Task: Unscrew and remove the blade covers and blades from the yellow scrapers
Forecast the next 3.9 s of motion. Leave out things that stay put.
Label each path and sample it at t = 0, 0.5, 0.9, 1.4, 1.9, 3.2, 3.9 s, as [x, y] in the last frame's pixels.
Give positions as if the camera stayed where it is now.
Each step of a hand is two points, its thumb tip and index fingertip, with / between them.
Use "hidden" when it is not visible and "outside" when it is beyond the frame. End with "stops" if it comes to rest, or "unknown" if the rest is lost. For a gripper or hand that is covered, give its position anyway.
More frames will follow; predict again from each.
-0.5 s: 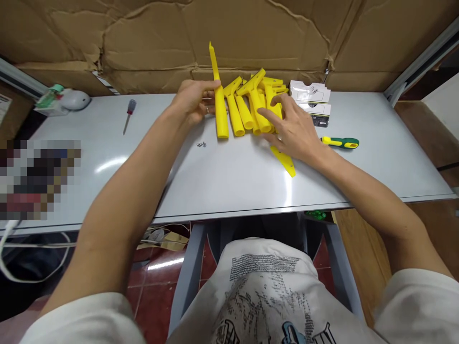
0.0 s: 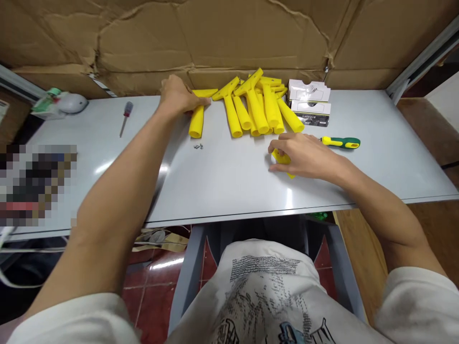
yellow blade cover: [283, 161] [275, 163] [227, 181] [174, 178] [191, 170] [332, 139] [332, 139]
metal scraper blade: hidden hidden hidden [313, 169] [341, 169] stops
green and yellow screwdriver: [336, 141] [336, 141] [336, 141] [336, 141] [337, 145] [372, 149] [371, 135]
right hand: [272, 165]/[272, 153] [278, 164]/[274, 158] [274, 142]/[267, 145] [334, 167]/[323, 165] [330, 151]/[323, 147] [358, 157]/[345, 149] [355, 125]/[349, 121]

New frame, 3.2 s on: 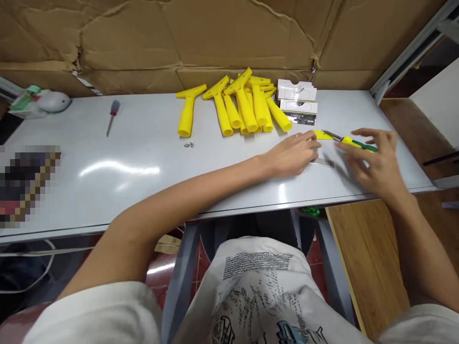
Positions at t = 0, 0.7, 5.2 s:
green and yellow screwdriver: [354, 143] [354, 131] hidden
yellow scraper with blade and cover: [278, 113] [278, 113] [303, 103]
left hand: [306, 154]/[309, 162] [319, 150]/[317, 150] [246, 128]/[240, 105]
right hand: [343, 152]/[331, 145] [340, 122]/[335, 119] [299, 117]/[295, 96]

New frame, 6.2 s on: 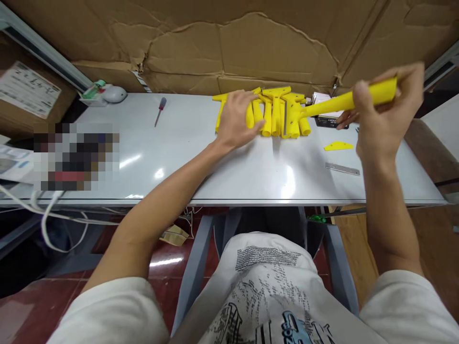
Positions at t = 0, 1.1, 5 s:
green and yellow screwdriver: hidden [373, 145] [368, 88]
yellow scraper with blade and cover: [331, 105] [273, 157] [265, 155]
left hand: [268, 124]/[261, 102] [271, 160]/[275, 159] unknown
right hand: [359, 77]/[377, 83] [365, 135]/[373, 122] [364, 85]/[373, 91]

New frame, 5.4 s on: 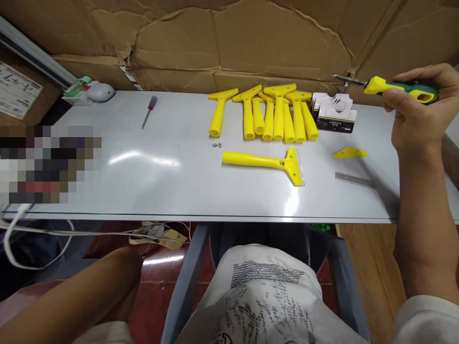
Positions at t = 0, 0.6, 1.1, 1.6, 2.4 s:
green and yellow screwdriver: [391, 88] [379, 96] [326, 121] [322, 119] [317, 117]
right hand: [388, 83]/[399, 90] [375, 88]/[399, 67] [314, 125]/[333, 92] [307, 139]/[325, 83] [312, 142]/[331, 80]

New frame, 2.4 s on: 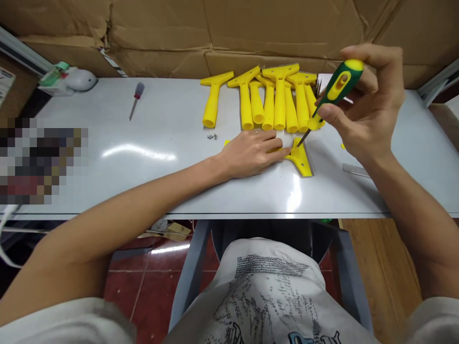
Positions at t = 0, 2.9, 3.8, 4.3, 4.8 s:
green and yellow screwdriver: [327, 100] hidden hidden [320, 108] [325, 106]

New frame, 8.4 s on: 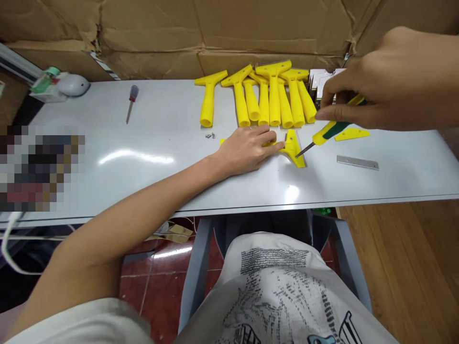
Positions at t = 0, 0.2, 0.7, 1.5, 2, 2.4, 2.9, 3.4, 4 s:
green and yellow screwdriver: [331, 129] [323, 118] [328, 119] [320, 118] [327, 117] [330, 141] [332, 158] [332, 160] hidden
yellow scraper with blade and cover: [269, 146] [270, 146] [271, 146] [269, 147] [270, 146] [269, 145] [268, 139] [258, 119] [190, 143]
left hand: [277, 148]/[282, 144] [276, 149]/[282, 145] [275, 148]/[283, 144] [277, 150]/[282, 145] [275, 149]/[282, 145] [274, 148]/[282, 145] [271, 143]/[278, 135] [257, 126]/[261, 116] [207, 144]/[214, 137]
right hand: [328, 120]/[327, 109] [318, 127]/[321, 98] [306, 105]/[309, 105] [314, 119]/[323, 93] [307, 123]/[292, 104] unknown

